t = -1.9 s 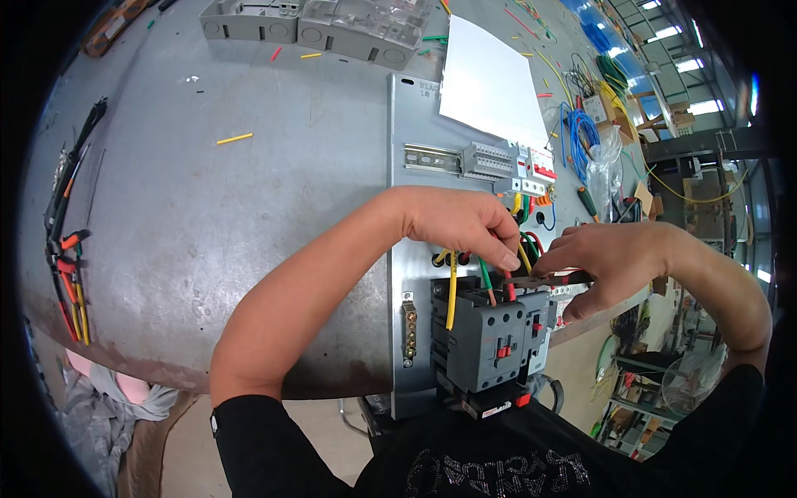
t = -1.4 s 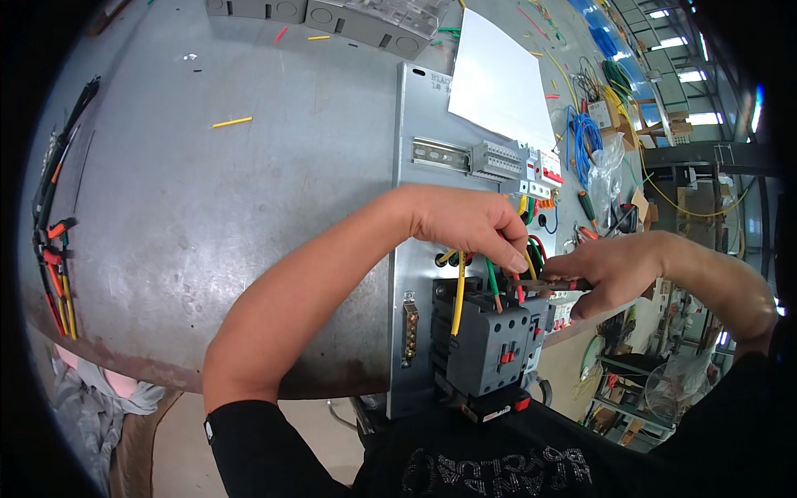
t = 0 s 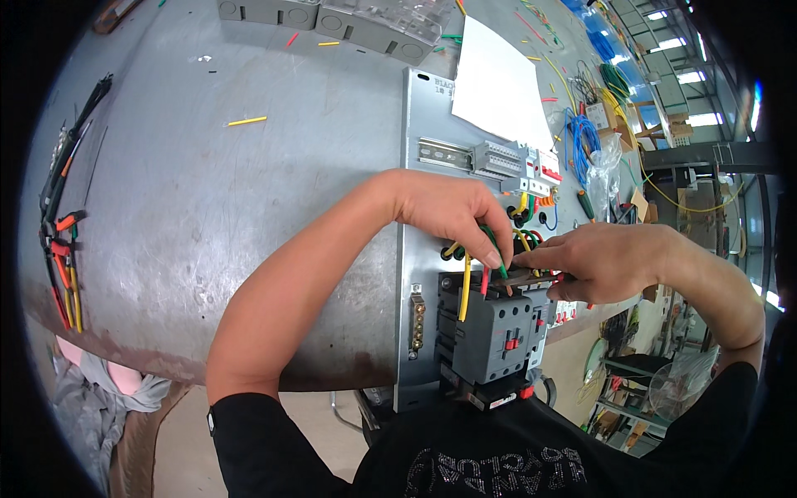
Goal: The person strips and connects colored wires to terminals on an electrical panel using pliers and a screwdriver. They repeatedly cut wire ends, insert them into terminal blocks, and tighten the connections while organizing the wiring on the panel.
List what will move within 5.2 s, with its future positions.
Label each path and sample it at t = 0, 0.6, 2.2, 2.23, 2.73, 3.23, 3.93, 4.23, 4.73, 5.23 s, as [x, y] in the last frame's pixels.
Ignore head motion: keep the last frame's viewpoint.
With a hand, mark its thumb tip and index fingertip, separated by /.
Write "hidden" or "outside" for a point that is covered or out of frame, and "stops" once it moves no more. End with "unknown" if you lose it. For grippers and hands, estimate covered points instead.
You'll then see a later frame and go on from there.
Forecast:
dark wire-stripping pliers: [540, 279] [548, 276] [537, 276] [537, 277] [534, 278] [532, 278] [545, 277] [547, 278] [545, 284] [671, 193]
yellow wire: [466, 281] [466, 281] [481, 265] [481, 266] [480, 265] [482, 265] [491, 264] [495, 261] [493, 265] [449, 252]
left hand: [497, 269]/[500, 269] [497, 266]/[504, 267] [462, 235]/[483, 232] [462, 235]/[483, 232] [463, 235]/[484, 232] [465, 235]/[481, 232] [468, 234]/[483, 230] [472, 238]/[481, 233] [473, 236]/[487, 233] [438, 233]/[455, 210]
right hand: [553, 297]/[531, 273] [560, 302]/[557, 283] [544, 308]/[547, 289] [544, 308]/[547, 289] [533, 316]/[537, 296] [528, 318]/[536, 297] [553, 326]/[549, 282] [555, 322]/[552, 297] [545, 317]/[560, 302] [653, 229]/[639, 242]

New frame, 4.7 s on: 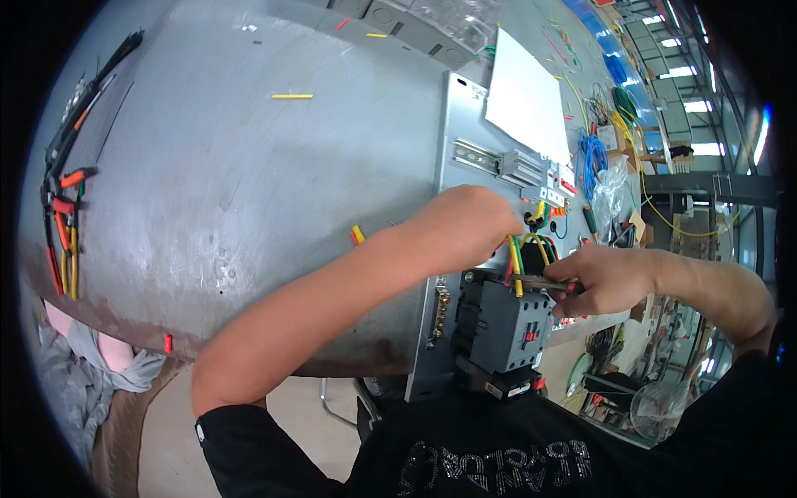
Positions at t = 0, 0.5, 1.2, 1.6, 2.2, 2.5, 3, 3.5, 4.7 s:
dark wire-stripping pliers: [558, 285] [675, 211] [576, 282] [569, 283] [572, 269] [570, 277] [566, 290] hidden hidden
red wire: hidden [500, 236] [500, 236] [500, 236] [500, 236] [500, 236] [493, 236] [478, 234] [478, 239]
green wire: [518, 255] [518, 255] [518, 255] [518, 255] [508, 232] [509, 235] [493, 240] [480, 246] hidden
yellow wire: [514, 263] [499, 253] [499, 268] stops
left hand: [496, 235]/[509, 234] [466, 229]/[482, 209] [441, 220]/[409, 175] [489, 236]/[461, 203] [488, 226]/[449, 208] [486, 225]/[463, 202] [480, 238]/[464, 219] [474, 224]/[452, 234] [492, 246]/[482, 247]
right hand: [558, 314]/[571, 302] [659, 240]/[644, 251] [579, 285]/[564, 290] [571, 301]/[560, 299] [574, 272]/[574, 260] [529, 234]/[517, 222] [500, 233]/[475, 220] [481, 247]/[467, 244] [481, 248]/[468, 248]

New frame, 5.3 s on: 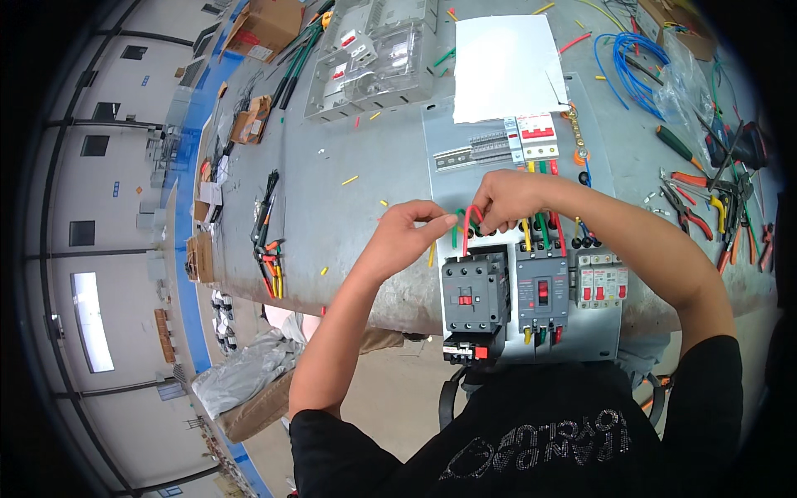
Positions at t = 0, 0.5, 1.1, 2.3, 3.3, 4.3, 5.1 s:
red wire: [468, 222] [464, 233] [465, 237] [432, 267] [432, 267] [432, 267] [449, 248]
green wire: [456, 229] [449, 233] [444, 254] hidden hidden [461, 241] [464, 249]
yellow wire: [432, 253] [432, 253] hidden [448, 263] [446, 267] [442, 255] [450, 248]
left hand: [453, 222]/[449, 223] [461, 214]/[453, 234] [452, 232]/[454, 252] [458, 237]/[462, 247] [457, 244]/[466, 245] [445, 250]/[462, 242] [465, 267]/[467, 243]
right hand: [485, 234]/[481, 231] [484, 243]/[487, 243] [482, 248]/[479, 249] [444, 258]/[455, 239] [442, 261]/[452, 247] [453, 274]/[457, 235] [464, 269]/[469, 233]

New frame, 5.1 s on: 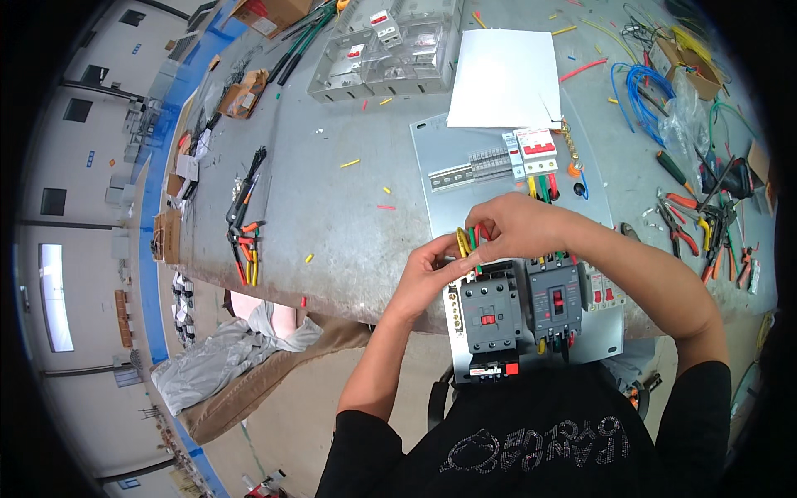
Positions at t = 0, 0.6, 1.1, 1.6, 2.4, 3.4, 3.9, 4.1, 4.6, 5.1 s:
red wire: [478, 237] [478, 240] [478, 240] [485, 233] [493, 246] [480, 242] [482, 262] stops
green wire: [473, 244] [468, 235] [463, 239] [470, 243] [472, 248] [477, 252] [485, 252] [482, 251] [492, 242] [477, 231]
yellow wire: [461, 242] [455, 244] [450, 244] [447, 250] [451, 259] [459, 248] [477, 251] [478, 252] [480, 261] [472, 257]
left hand: [472, 263]/[472, 240] [457, 233]/[467, 227] [472, 240]/[476, 229] [463, 228]/[471, 232] [473, 228]/[474, 234] [457, 262]/[474, 223] [484, 256]/[481, 231] [489, 254]/[484, 233] [480, 256]/[485, 242] [470, 248]/[478, 239]
right hand: [475, 264]/[478, 230] [481, 238]/[477, 220] [480, 229]/[483, 225] [468, 276]/[476, 238] [491, 244]/[493, 230] [490, 257]/[472, 244] [492, 252]/[477, 242] [488, 248]/[474, 238] [494, 238]/[482, 231] [482, 232]/[475, 222]

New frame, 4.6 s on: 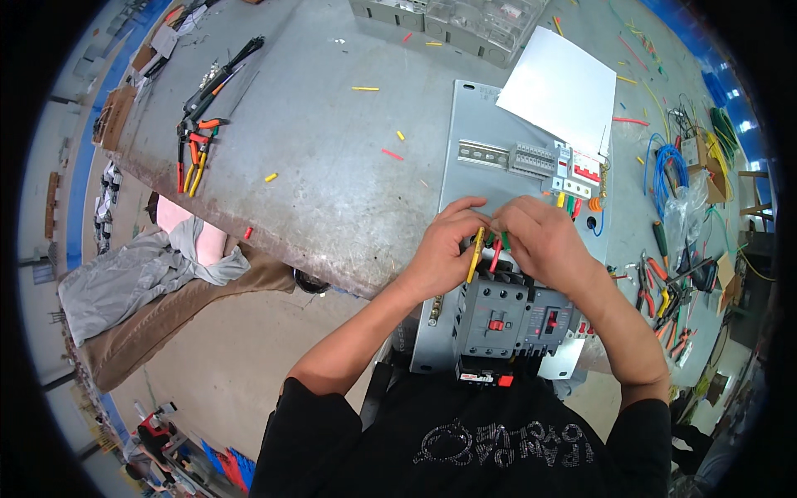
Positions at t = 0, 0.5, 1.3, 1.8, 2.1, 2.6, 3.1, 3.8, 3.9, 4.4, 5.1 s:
red wire: [496, 254] [496, 254] [496, 254] [496, 254] [496, 254] [493, 258] [512, 232] [506, 221] [501, 222] [508, 245] [512, 244]
green wire: [504, 239] [494, 222] [489, 237] [489, 237] [490, 227] [492, 209] [489, 214] [485, 215] [482, 217] [492, 215] [503, 211]
yellow wire: [477, 251] [472, 244] [465, 221] [469, 229] [477, 239] [464, 213] [468, 216] [464, 216] [464, 219] [466, 221] [478, 215]
left hand: [478, 246]/[491, 234] [475, 235]/[485, 228] [480, 225]/[480, 230] [474, 222]/[478, 236] [464, 224]/[474, 235] [491, 234]/[492, 225] [497, 239]/[500, 235] [492, 242]/[486, 227] [491, 245]/[480, 228] [498, 245]/[478, 230] [506, 240]/[489, 222]
right hand: [508, 236]/[504, 225] [503, 226]/[500, 213] [492, 219]/[492, 214] [497, 221]/[477, 215] [498, 232]/[479, 221] [507, 250]/[492, 236] [518, 227]/[519, 222] [509, 217]/[506, 206] [506, 215]/[507, 204] [518, 233]/[512, 228] [523, 232]/[516, 228]

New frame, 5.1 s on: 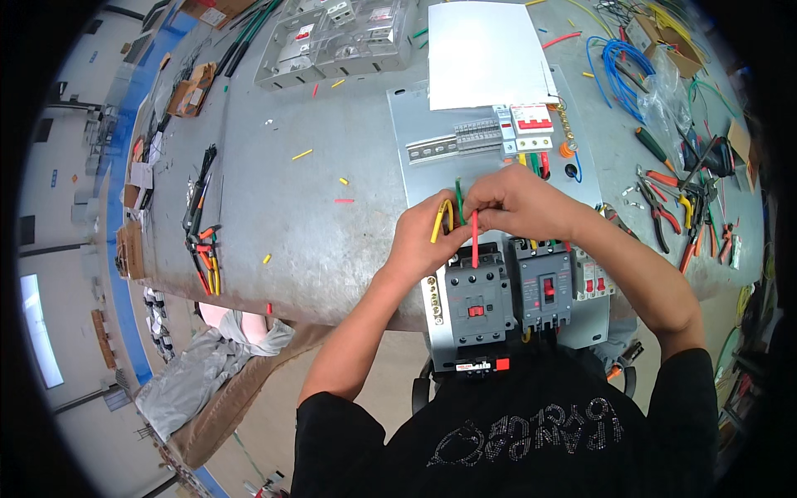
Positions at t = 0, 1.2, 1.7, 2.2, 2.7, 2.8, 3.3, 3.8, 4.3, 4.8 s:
red wire: [474, 233] [488, 192] [480, 203] [483, 212] [485, 201] [486, 204] [502, 200] [486, 204] [479, 198] [488, 209]
green wire: [460, 203] [475, 211] [474, 196] [474, 197] [469, 197] stops
left hand: [478, 228]/[455, 218] [479, 239]/[481, 233] [483, 228]/[478, 224] [481, 230]/[479, 224] [480, 228]/[479, 215] [480, 227]/[476, 212] [475, 228]/[479, 205] [486, 226]/[482, 213] [485, 223]/[486, 207] [491, 223]/[484, 215]
right hand: [481, 217]/[474, 215] [486, 203]/[486, 204] [500, 202]/[481, 186] [485, 199]/[488, 191] [484, 209]/[492, 201] [478, 221]/[494, 208] [491, 217]/[504, 209] [502, 211]/[489, 187] [483, 208]/[476, 185] [496, 213]/[493, 205]

